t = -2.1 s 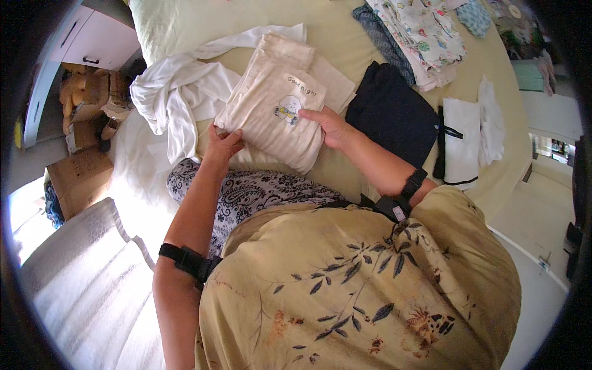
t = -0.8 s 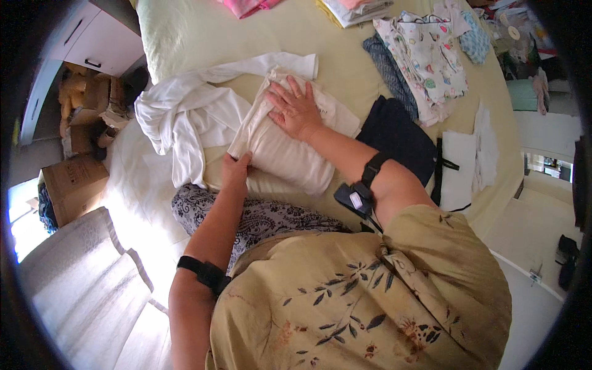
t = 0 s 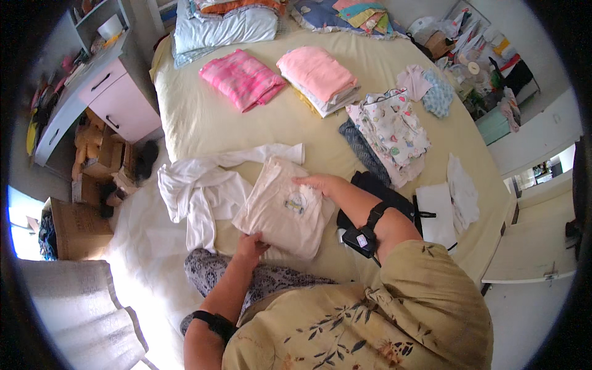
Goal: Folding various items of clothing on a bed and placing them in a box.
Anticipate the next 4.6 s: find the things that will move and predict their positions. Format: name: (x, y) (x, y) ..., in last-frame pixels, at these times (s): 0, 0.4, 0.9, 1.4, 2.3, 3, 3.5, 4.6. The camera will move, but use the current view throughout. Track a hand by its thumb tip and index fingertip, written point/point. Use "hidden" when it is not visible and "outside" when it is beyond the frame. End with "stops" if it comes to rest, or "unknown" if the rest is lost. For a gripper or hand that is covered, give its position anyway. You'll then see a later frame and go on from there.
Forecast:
folded cream pajamas with cartoon print: (285, 208) (270, 213) (283, 204) (297, 183) (249, 80) (247, 150) stops
white long-sleeved shirt: (202, 188) (202, 188) (202, 188) (202, 188) (202, 188) (198, 194) (227, 226) (219, 249)
left hand: (261, 231)/(257, 220) (233, 219)/(233, 212) (266, 234)/(261, 220) (263, 241)/(260, 219) (220, 254)/(220, 251) (213, 250)/(190, 236) (218, 246)/(207, 233) (179, 313)/(174, 307)
right hand: (291, 179)/(291, 186) (296, 188)/(288, 194) (304, 178)/(292, 179) (324, 157)/(312, 158) (293, 67)/(292, 64) (231, 198)/(232, 184) (313, 212)/(304, 210) (262, 229)/(250, 223)

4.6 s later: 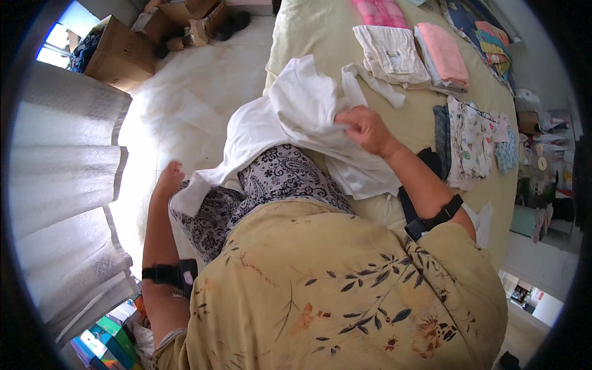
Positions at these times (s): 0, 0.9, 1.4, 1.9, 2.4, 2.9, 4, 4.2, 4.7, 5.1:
white long-sleeved shirt: (291, 120) (336, 145) (265, 45) outside (246, 71) (225, 15) (205, 45) (202, 70) (159, 50) (130, 69)
left hand: (182, 170)/(180, 162) (282, 123)/(279, 116) outside unknown
right hand: (346, 128)/(338, 116) (349, 189)/(353, 183) outside unknown

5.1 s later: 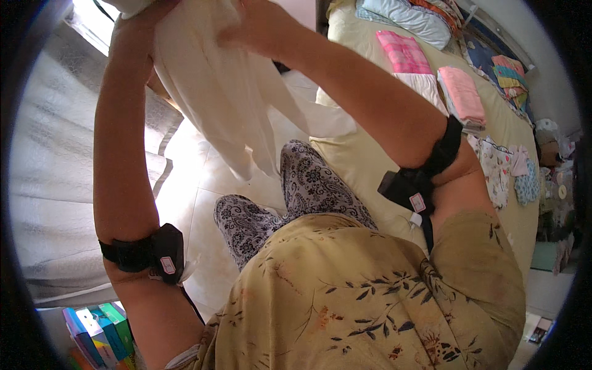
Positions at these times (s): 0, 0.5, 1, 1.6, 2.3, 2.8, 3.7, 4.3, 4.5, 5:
white long-sleeved shirt: (222, 83) (169, 87) (149, 113) (220, 59) (352, 20) (384, 73) (367, 133) (361, 132) (362, 128) (356, 133)
left hand: outside (98, 11)/(97, 9) (69, 37)/(67, 40) (111, 29)/(111, 27) outside (319, 56)/(333, 59) (329, 187)/(337, 171) (324, 176)/(330, 179) (315, 170)/(321, 171) (313, 177)/(321, 178)
right hand: (221, 22)/(226, 14) (222, 102)/(221, 87) (217, 123)/(220, 118) (372, 1)/(377, 2) (476, 39)/(481, 42) (493, 129)/(493, 117) (437, 184)/(442, 183) (445, 165)/(452, 171) (458, 171)/(457, 174) (461, 160)/(461, 162)

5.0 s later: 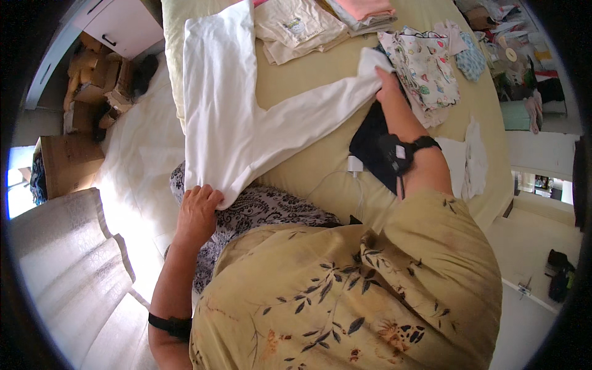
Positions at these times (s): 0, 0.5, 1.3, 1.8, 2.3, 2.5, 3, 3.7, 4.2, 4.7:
white long-sleeved shirt: (227, 116) (228, 112) (214, 110) (213, 109) (214, 114) (218, 111) (228, 148) (233, 101) stops
left hand: (209, 205)/(216, 201) (233, 202)/(231, 177) (251, 192)/(259, 181) (244, 200)/(260, 176) (198, 206)/(187, 182) (200, 205)/(185, 189) (203, 229)/(204, 209) (182, 127)/(193, 128) (211, 158)/(198, 146) (213, 176)/(207, 147)
right hand: (375, 62)/(376, 62) (395, 64)/(398, 65) outside (238, 88)/(236, 77) (273, 162)/(255, 145) (266, 159)/(247, 140) (278, 160)/(260, 154) (267, 122)/(272, 114) (271, 134)/(277, 116) (282, 151)/(261, 138)

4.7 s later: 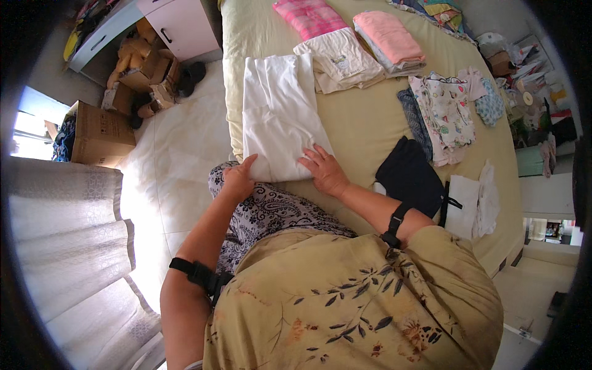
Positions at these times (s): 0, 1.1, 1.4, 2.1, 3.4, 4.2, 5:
white long-sleeved shirt: (283, 120) (289, 122) (290, 124) (290, 128) (290, 133) (276, 78) (283, 84)
left hand: (251, 179)/(251, 152) (268, 143)/(253, 131) (257, 142)/(250, 145) (246, 150)/(242, 152) (263, 150)/(245, 127) (238, 92)/(225, 76) (267, 168)/(263, 138)
right hand: (317, 170)/(301, 155) (316, 113)/(326, 92) (324, 134)/(334, 135) (336, 142)/(338, 129) (330, 105)/(337, 97) (303, 82)/(302, 82) (358, 63)/(357, 66)

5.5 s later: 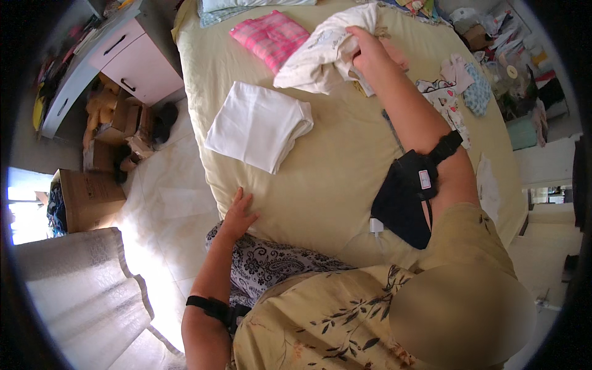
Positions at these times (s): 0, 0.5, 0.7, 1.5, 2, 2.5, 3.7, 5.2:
folded cream pajamas with cartoon print: (324, 51) (248, 102) (259, 119) (268, 122) (268, 122) (268, 122) hidden hidden
navy blue garment: hidden hidden hidden hidden (61, 218) (61, 218) (61, 217) (48, 195)
left hand: (257, 215)/(250, 191) (247, 221)/(240, 206) (240, 226)/(234, 212) (211, 276)/(206, 274) (215, 280)/(215, 279) (90, 245)/(86, 240) (70, 229)/(71, 225) (61, 223)/(61, 225)
right hand: (345, 25)/(348, 24) (282, 87)/(283, 83) (281, 115)/(289, 109) (257, 130)/(248, 112) (277, 139)/(271, 119) (147, 198)/(151, 191) (67, 221)/(72, 202) (48, 170)/(50, 172)

